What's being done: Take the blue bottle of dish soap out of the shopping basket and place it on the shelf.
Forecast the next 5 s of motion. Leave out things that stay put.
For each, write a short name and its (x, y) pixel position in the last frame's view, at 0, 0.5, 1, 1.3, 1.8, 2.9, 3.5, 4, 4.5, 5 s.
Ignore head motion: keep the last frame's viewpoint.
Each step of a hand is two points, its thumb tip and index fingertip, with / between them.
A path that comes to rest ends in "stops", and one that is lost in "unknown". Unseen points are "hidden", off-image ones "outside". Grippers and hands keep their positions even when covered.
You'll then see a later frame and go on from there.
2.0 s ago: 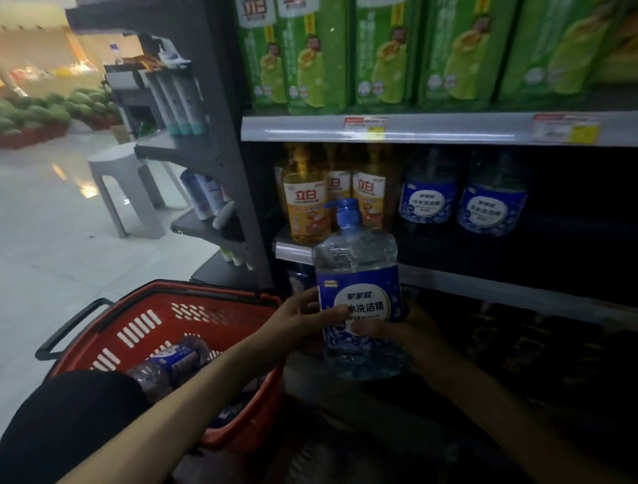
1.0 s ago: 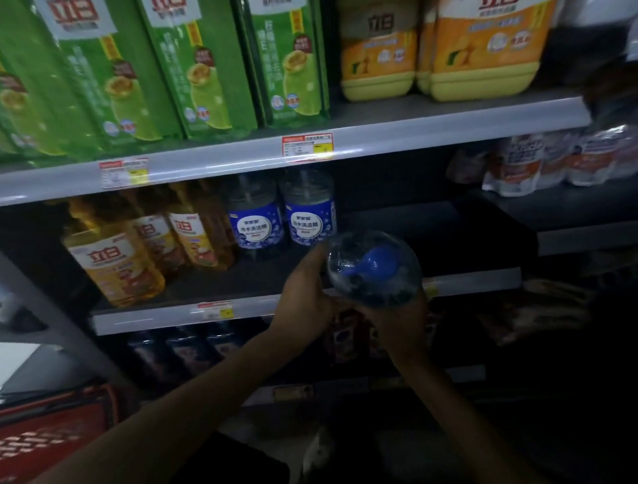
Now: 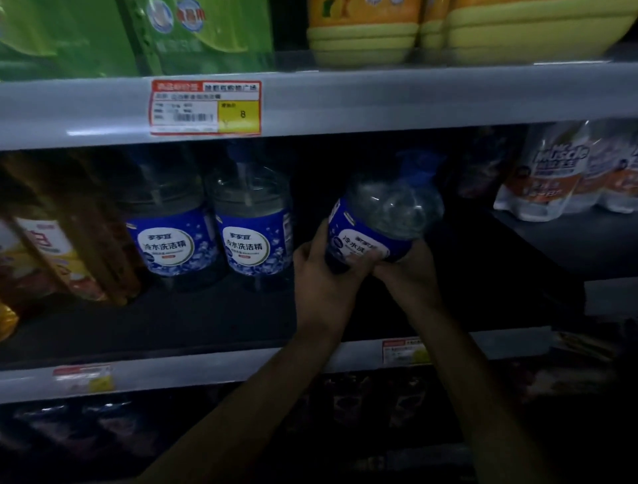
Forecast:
clear dish soap pump bottle with blue label: (379, 222) (357, 208) (337, 197) (335, 197) (335, 203) stops
left hand: (382, 252)/(340, 214) (362, 229)/(327, 210) (348, 220)/(322, 207) (345, 222)/(322, 210) (358, 277)/(344, 240) outside outside outside outside outside
right hand: (350, 262)/(379, 223) (346, 241)/(369, 213) (333, 236)/(354, 206) (338, 244)/(357, 207) (364, 285)/(388, 235) outside outside outside outside outside

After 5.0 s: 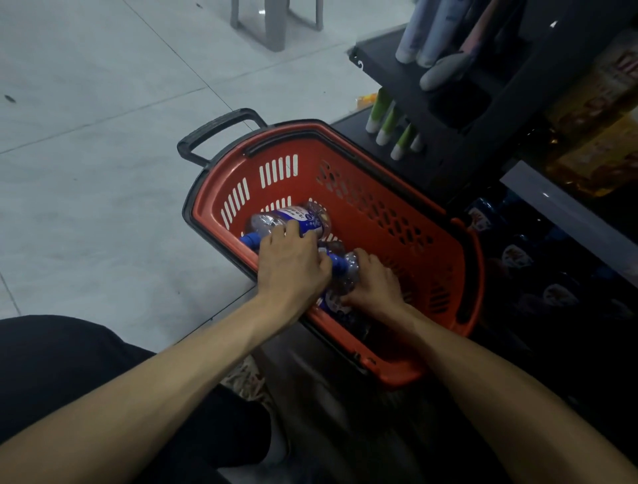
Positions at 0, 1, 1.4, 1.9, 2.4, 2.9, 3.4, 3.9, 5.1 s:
clear dish soap pump bottle with blue label: (349, 271) (435, 255) (479, 227) (550, 222) outside outside outside outside outside
left hand: (323, 250)/(309, 237) (431, 297)/(447, 238) (501, 273)/(497, 221) (623, 272)/(588, 220) outside outside outside outside outside
right hand: (336, 300)/(352, 259) (459, 270)/(478, 187) (531, 236)/(554, 155) (618, 328)/outside outside outside outside outside outside

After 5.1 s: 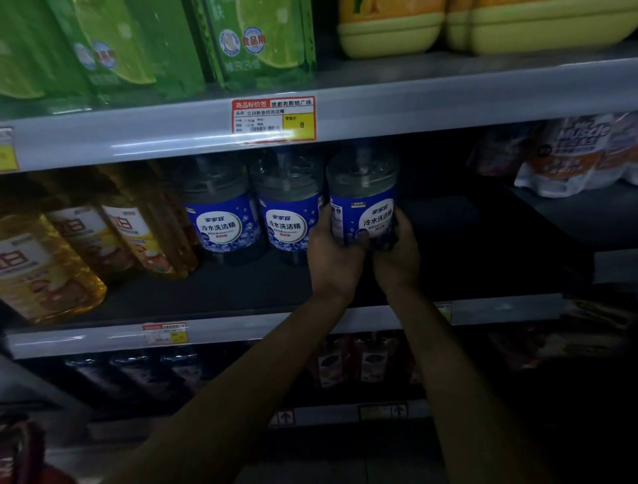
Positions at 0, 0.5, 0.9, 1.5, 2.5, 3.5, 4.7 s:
red plastic shopping basket: (22, 457) (22, 457) (22, 457) (22, 457) outside outside outside
left hand: (363, 235)/(344, 204) (339, 267)/(330, 240) (276, 314)/(265, 257) outside/(30, 430) outside outside outside
right hand: (360, 241)/(385, 208) (352, 265)/(374, 238) (314, 315)/(330, 267) (148, 468)/(146, 375) outside outside outside

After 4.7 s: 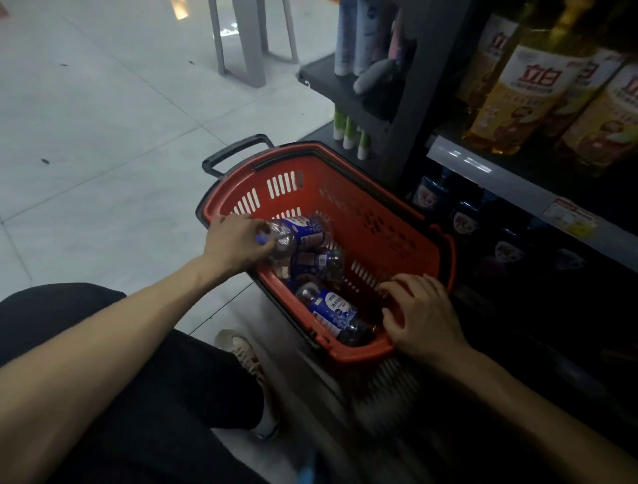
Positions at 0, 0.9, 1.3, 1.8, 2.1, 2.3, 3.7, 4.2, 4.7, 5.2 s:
clear dish soap pump bottle with blue label: (297, 234) (283, 227) (276, 216) (321, 194) (399, 178) (463, 172) outside outside outside outside
red plastic shopping basket: (327, 250) (317, 247) (312, 242) stops
left hand: (277, 235)/(265, 232) (264, 242)/(251, 222) (256, 216)/(249, 205) (314, 216)/(294, 190) (385, 228)/(395, 188) (457, 225)/(448, 199) outside outside outside outside
right hand: (386, 313)/(383, 290) (274, 261)/(283, 219) (274, 232)/(274, 203) (322, 198)/(342, 148) (400, 175)/(435, 98) (468, 137)/(505, 82) outside unknown

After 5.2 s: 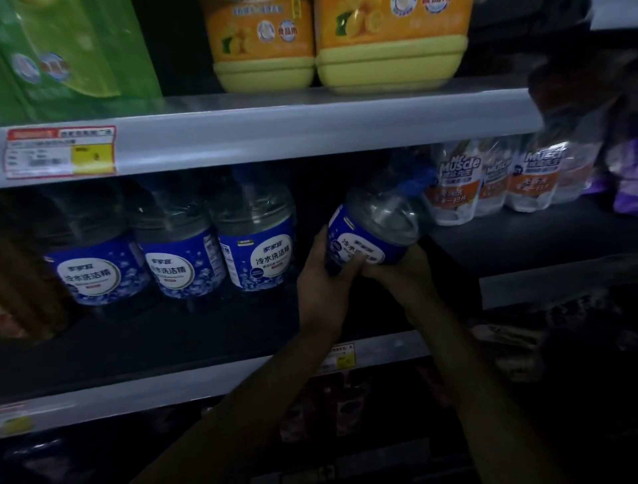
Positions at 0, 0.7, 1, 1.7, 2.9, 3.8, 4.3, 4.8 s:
clear dish soap pump bottle with blue label: (374, 228) (339, 211) (339, 212) (340, 217) stops
left hand: (361, 255)/(333, 224) (342, 236)/(316, 222) (342, 243)/(315, 225) (318, 312)/(311, 271) outside outside outside outside
right hand: (354, 271)/(372, 234) (337, 244)/(353, 219) (340, 251)/(366, 223) (332, 296)/(345, 266) outside outside outside outside

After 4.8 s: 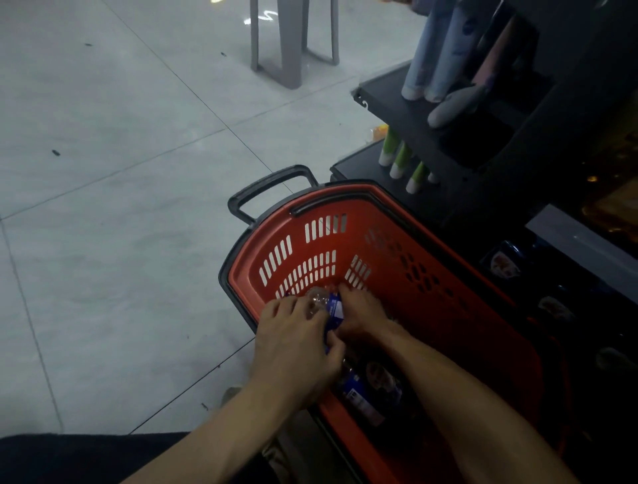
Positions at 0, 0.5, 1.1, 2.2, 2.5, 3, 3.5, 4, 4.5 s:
clear dish soap pump bottle with blue label: (330, 308) (394, 284) (504, 298) (596, 320) outside outside outside outside outside
left hand: (338, 331)/(327, 319) (344, 340)/(326, 315) (608, 384)/(589, 356) outside outside unknown
right hand: (327, 338)/(334, 293) (383, 312)/(412, 270) outside/(626, 312) outside outside unknown

